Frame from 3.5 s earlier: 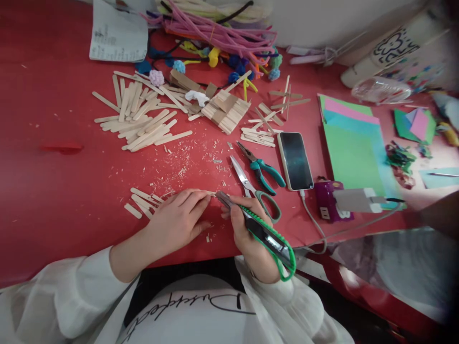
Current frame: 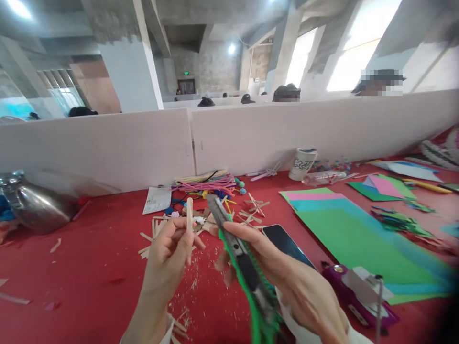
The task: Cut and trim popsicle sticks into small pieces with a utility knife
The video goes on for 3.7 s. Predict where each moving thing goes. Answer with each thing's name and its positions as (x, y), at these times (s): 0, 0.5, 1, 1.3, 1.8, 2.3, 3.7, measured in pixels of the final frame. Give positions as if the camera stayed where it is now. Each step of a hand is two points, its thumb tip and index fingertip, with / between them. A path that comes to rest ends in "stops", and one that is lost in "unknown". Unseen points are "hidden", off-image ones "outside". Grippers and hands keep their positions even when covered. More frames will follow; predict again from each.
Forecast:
green and black utility knife: (240, 258) (234, 247) (235, 255) (235, 253) (237, 258) (241, 248) (237, 246)
wooden popsicle stick: (189, 222) (192, 223) (193, 219) (196, 218) (199, 220) (196, 222) (194, 221)
right hand: (282, 298)/(231, 236) (233, 251)/(214, 221) (236, 254)/(213, 226) (235, 253)/(214, 225) (238, 257)/(215, 228) (236, 252)/(213, 229) (229, 250)/(209, 227)

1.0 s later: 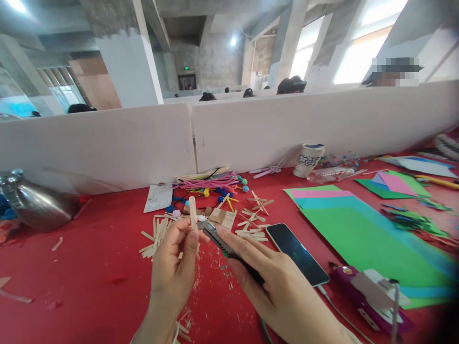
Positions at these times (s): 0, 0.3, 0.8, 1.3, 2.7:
green and black utility knife: (239, 261) (239, 258) (241, 263) (245, 253) (241, 250)
left hand: (196, 229)/(196, 225) (198, 231)/(198, 225) (200, 233)/(201, 230) (199, 234)/(200, 240) (196, 233)/(196, 238)
right hand: (239, 259)/(214, 229) (239, 258)/(215, 228) (242, 262)/(217, 230) (239, 256)/(215, 231) (232, 254)/(211, 229)

